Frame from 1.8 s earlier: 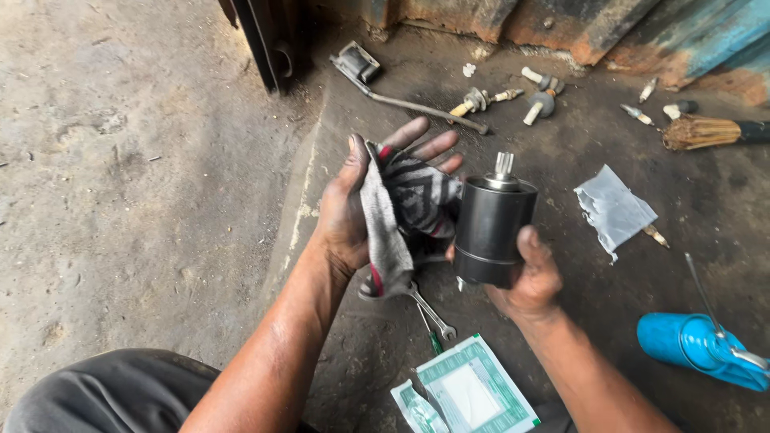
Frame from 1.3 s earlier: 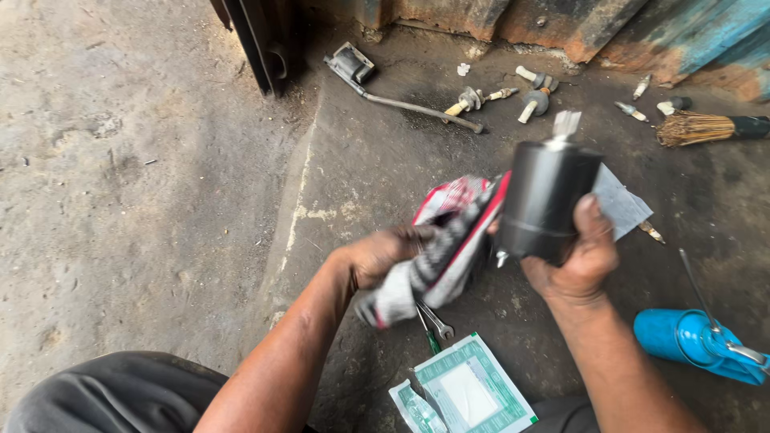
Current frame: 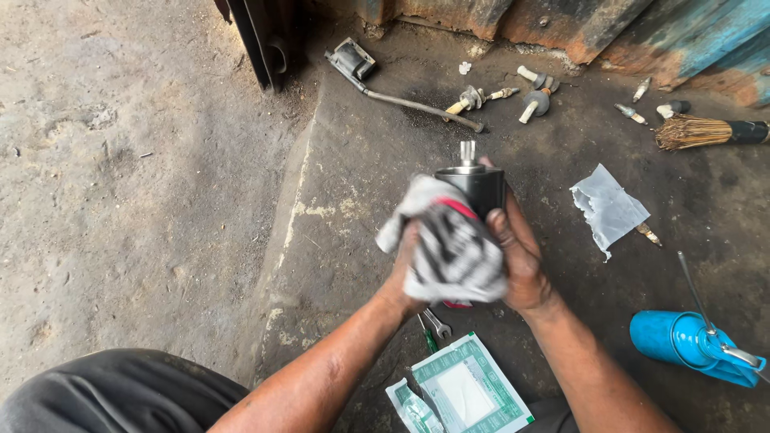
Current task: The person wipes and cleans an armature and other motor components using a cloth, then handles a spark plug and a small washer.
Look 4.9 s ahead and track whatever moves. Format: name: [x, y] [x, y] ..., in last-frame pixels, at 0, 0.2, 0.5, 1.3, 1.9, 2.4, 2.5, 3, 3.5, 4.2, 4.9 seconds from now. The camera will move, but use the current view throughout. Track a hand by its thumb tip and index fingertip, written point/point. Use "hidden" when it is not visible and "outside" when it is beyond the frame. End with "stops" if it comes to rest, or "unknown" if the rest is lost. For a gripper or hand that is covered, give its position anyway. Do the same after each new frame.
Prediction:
black cylindrical motor with splined shaft: [473, 198] [477, 220] [464, 232] [484, 219] [467, 242] [482, 216] [486, 213] [439, 209] [413, 192] [419, 183] [458, 199]
grey, black and red patterned cloth: [443, 243] [416, 223] [408, 227] [436, 241] [380, 209] [436, 236] [437, 243] [404, 224] [399, 215] [391, 205] [398, 206]
left hand: [479, 250]/[469, 226] [465, 226]/[441, 193] [424, 196]/[437, 187] [444, 212]/[464, 207] [398, 187]/[409, 171] [445, 227]/[450, 214] [453, 241]/[460, 227] [431, 220]/[441, 210] [396, 198]/[414, 191] [396, 191]/[426, 191] [417, 190]/[440, 183]
right hand: [502, 213]/[480, 167] [503, 212]/[460, 190] [503, 216]/[455, 200] [520, 209]/[473, 168] [488, 247]/[467, 179] [517, 204]/[481, 165] [517, 201]/[487, 159] [493, 235]/[483, 213] [511, 205]/[488, 221] [434, 285]/[411, 242] [443, 242]/[466, 184]

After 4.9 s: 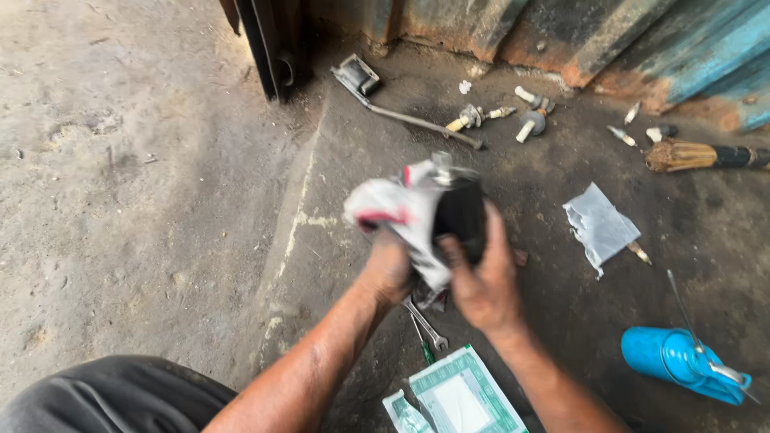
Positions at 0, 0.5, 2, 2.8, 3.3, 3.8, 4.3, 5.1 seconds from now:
black cylindrical motor with splined shaft: [458, 214] [469, 213] [469, 213] [493, 237] [459, 238] [484, 244] [469, 227] [501, 223]
grey, black and red patterned cloth: [399, 219] [415, 229] [419, 258] [404, 243] [392, 238] [417, 252] [409, 256] [426, 239]
left hand: [419, 204]/[441, 198] [455, 249]/[456, 236] [444, 259]/[455, 246] [444, 232]/[456, 194] [431, 221]/[434, 186] [443, 241]/[452, 206] [442, 247]/[450, 213] [448, 248]/[458, 213]
right hand: [445, 256]/[467, 200] [493, 228]/[450, 214] [501, 233]/[457, 211] [536, 214]/[445, 221] [470, 238]/[438, 221] [518, 224]/[447, 215] [509, 220]/[441, 221] [550, 214]/[471, 186]

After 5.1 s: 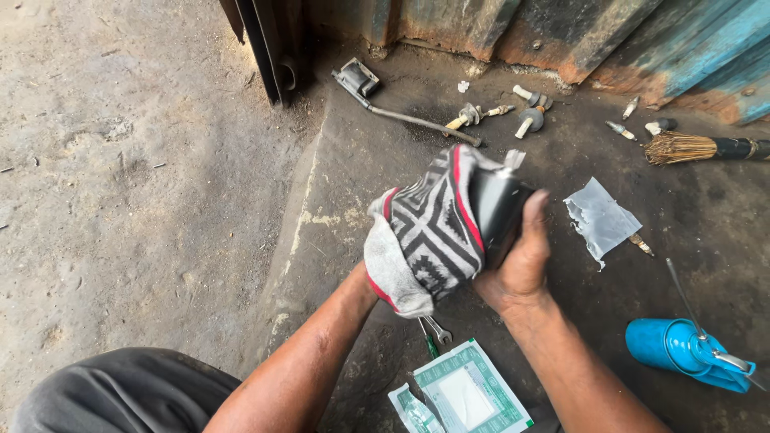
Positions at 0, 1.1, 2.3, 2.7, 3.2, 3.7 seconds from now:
black cylindrical motor with splined shaft: [499, 210] [479, 262] hidden hidden hidden hidden
grey, black and red patterned cloth: [427, 231] [410, 238] [112, 275] [160, 261] stops
spark plug: [499, 111] [499, 111] [499, 111] [499, 111] [499, 111] [446, 190]
left hand: [450, 239]/[458, 205] [443, 238]/[454, 213] [161, 241]/[122, 230] [402, 281]/[396, 237] [422, 264]/[419, 258] [425, 227]/[415, 194]
right hand: [547, 199]/[470, 177] [514, 248]/[448, 241] [690, 382]/[689, 343] [714, 308]/[716, 277] [535, 122]/[535, 111] [446, 212]/[445, 204]

